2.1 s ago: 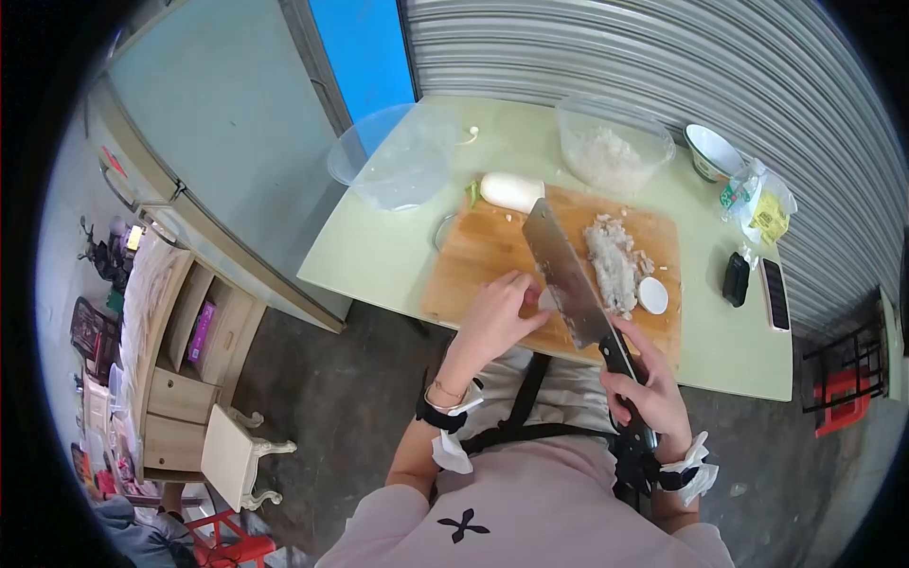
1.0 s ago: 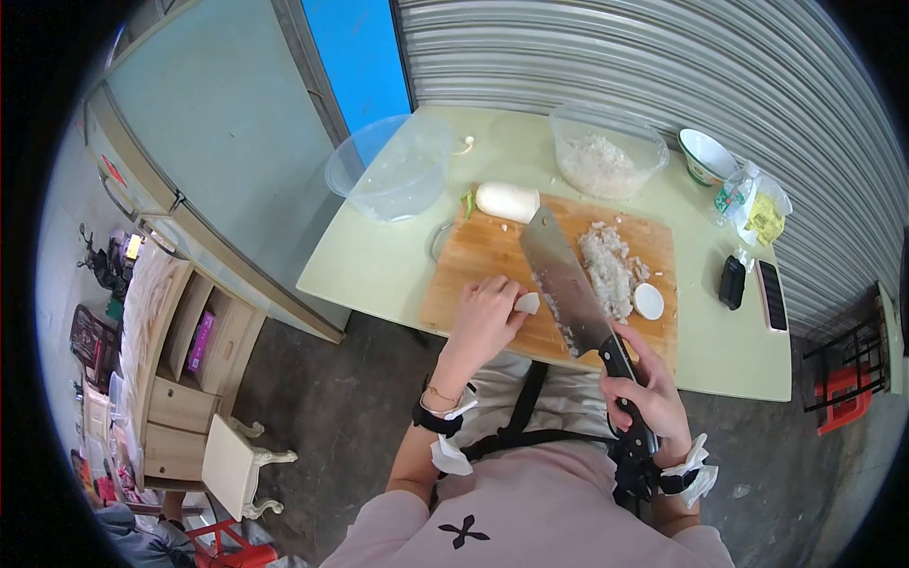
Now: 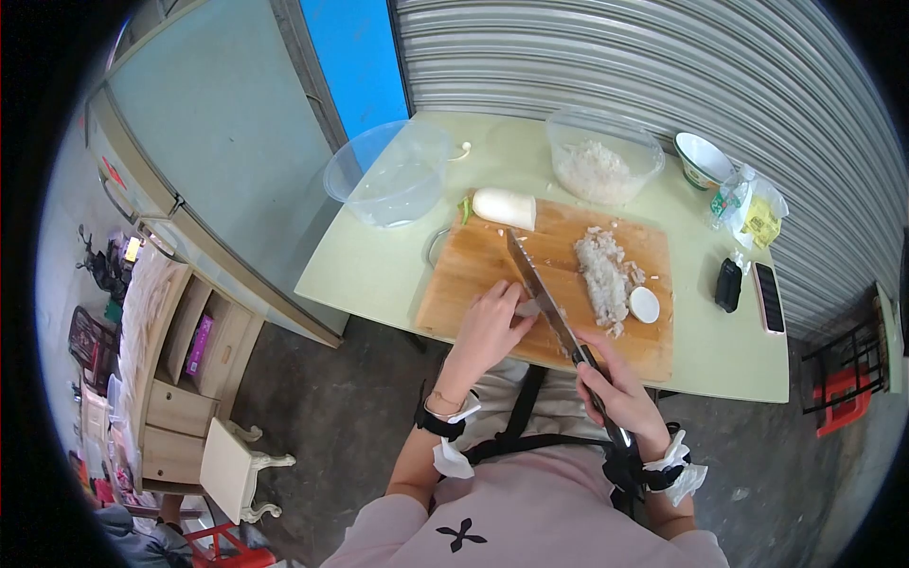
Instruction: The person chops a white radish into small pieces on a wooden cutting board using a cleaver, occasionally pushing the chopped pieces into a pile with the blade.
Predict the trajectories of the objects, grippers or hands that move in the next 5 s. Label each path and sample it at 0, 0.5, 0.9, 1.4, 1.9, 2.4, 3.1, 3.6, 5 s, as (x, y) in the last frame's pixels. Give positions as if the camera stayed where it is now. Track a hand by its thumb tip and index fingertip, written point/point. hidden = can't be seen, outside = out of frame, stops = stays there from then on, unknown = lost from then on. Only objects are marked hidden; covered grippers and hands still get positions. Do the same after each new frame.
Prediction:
cleaver with black handle: (551, 308) (553, 299) (544, 287) (547, 294) (542, 293) (556, 289) (548, 292) stops
right hand: (578, 367)/(574, 331) (590, 345)/(579, 323) (568, 339)/(560, 309) (583, 351)/(572, 327) (582, 335)/(571, 320) (595, 348)/(584, 324) (586, 344)/(576, 323) (581, 344)/(571, 318) (576, 346)/(568, 317)

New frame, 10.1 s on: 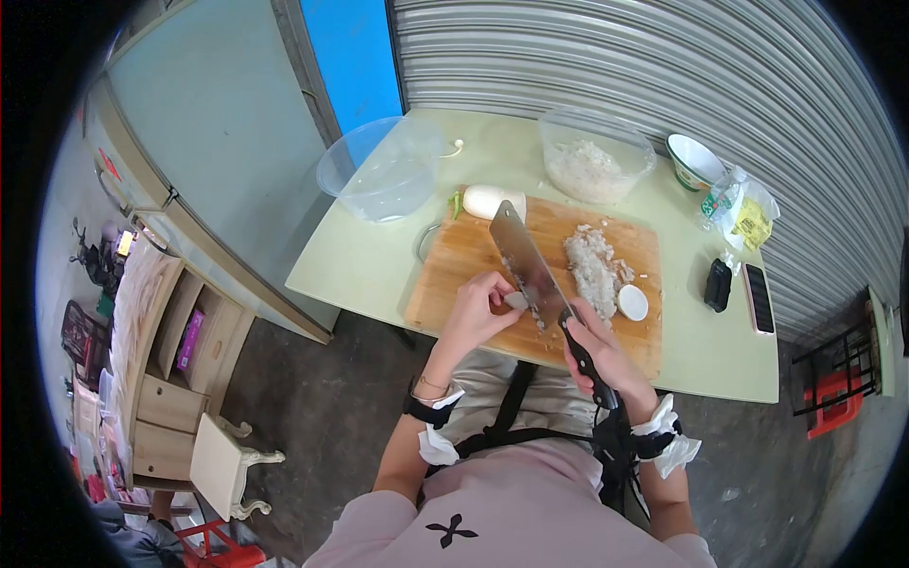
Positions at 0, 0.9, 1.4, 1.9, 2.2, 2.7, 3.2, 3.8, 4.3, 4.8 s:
cleaver with black handle: (537, 278) (551, 288) (578, 286) (551, 301) (586, 294) (551, 312) (573, 286) (558, 297) stops
small white radish piece: (516, 300) (517, 301) (516, 300) (499, 303) (505, 303) (491, 298) (517, 312) (516, 310) (528, 312) (528, 310)
left hand: (519, 310)/(507, 296) (521, 310)/(509, 296) (520, 311)/(508, 294) (501, 315)/(494, 296) (505, 313)/(497, 295) (491, 312)/(486, 289) (514, 325)/(511, 304) (518, 323)/(512, 306) (527, 323)/(517, 306) (528, 321)/(516, 306)
right hand: (569, 319)/(557, 310) (584, 337)/(573, 317) (605, 349)/(602, 314) (578, 370)/(576, 324) (609, 365)/(606, 327) (590, 382)/(584, 343) (599, 356)/(599, 317) (578, 382)/(583, 337) (577, 377)/(580, 335) (586, 373)/(587, 334)

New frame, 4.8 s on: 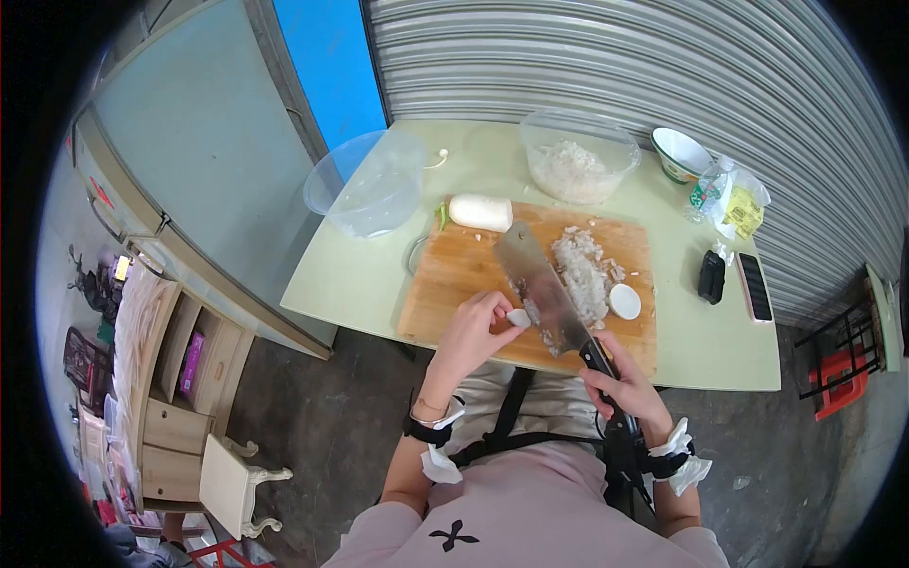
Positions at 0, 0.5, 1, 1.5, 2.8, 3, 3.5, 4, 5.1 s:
cleaver with black handle: (548, 300) (543, 303) (540, 302) (540, 299) (544, 297) (543, 298) (538, 307) (557, 293) (565, 292)
right hand: (579, 376)/(579, 336) (580, 359)/(574, 346) (580, 348)/(572, 337) (573, 357)/(568, 344) (582, 358)/(575, 345) (583, 358)/(575, 344) (576, 359)/(568, 347) (587, 348)/(578, 337) (591, 345)/(584, 328)

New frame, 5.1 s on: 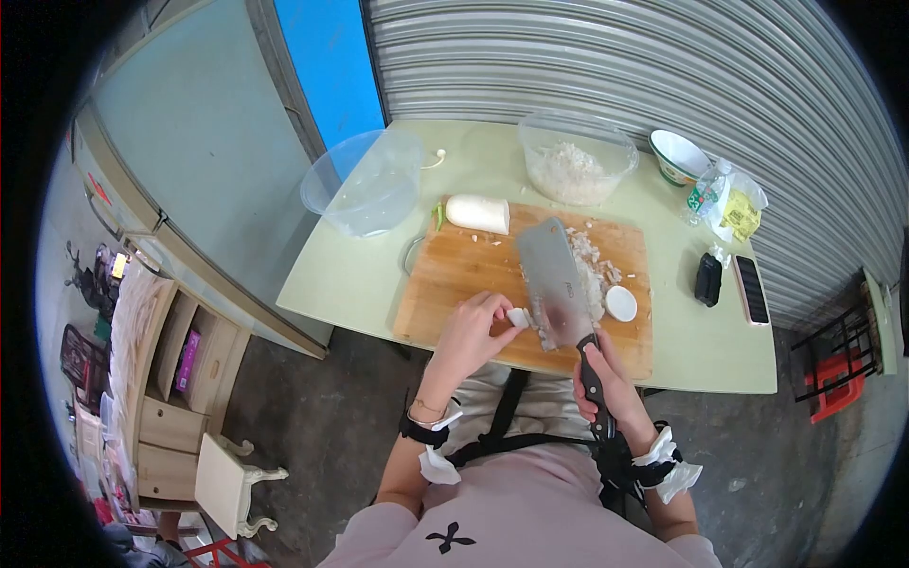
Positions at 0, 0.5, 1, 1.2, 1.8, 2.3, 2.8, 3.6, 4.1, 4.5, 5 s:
cleaver with black handle: (561, 294) (572, 297) (567, 305) (560, 307) (557, 304) (577, 302) (572, 301) (572, 302) (574, 301) (553, 306) (550, 312)
right hand: (587, 347)/(580, 330) (592, 371)/(595, 338) (593, 374)/(593, 344) (586, 376)/(586, 342) (584, 372)/(583, 338) (609, 369)/(606, 333) (600, 360)/(598, 330) (605, 366)/(601, 330) (604, 362)/(603, 330) (582, 373)/(583, 336) (584, 387)/(581, 345)

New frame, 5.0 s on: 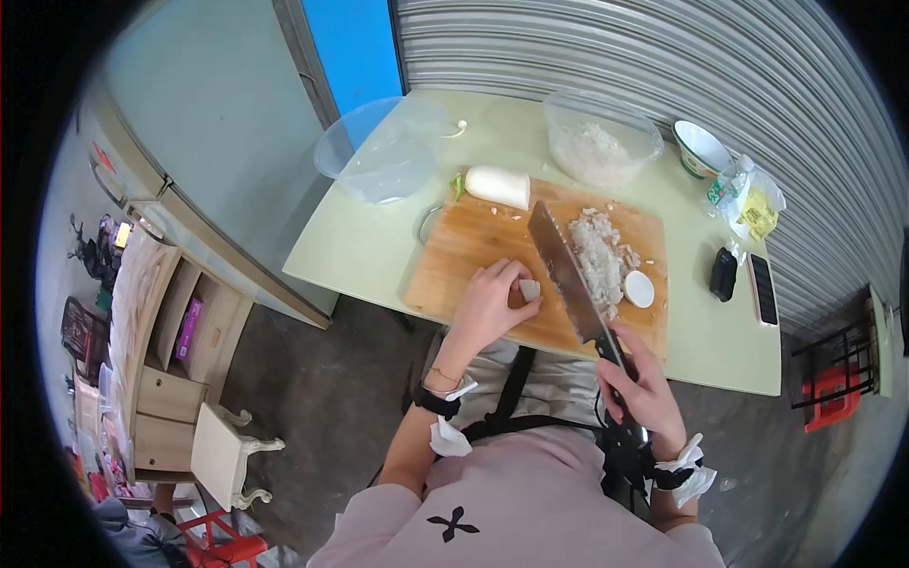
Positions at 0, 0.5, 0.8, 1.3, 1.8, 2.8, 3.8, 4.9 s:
cleaver with black handle: (572, 287) (606, 278) (579, 286) (576, 289) (571, 293) (571, 285) (566, 290) (578, 275)
right hand: (601, 366)/(600, 324) (627, 356)/(629, 317) (609, 351)/(608, 317) (607, 365)/(606, 326) (600, 361)/(598, 325) (595, 357)/(594, 323) (587, 359)/(589, 323) (602, 360)/(605, 318)

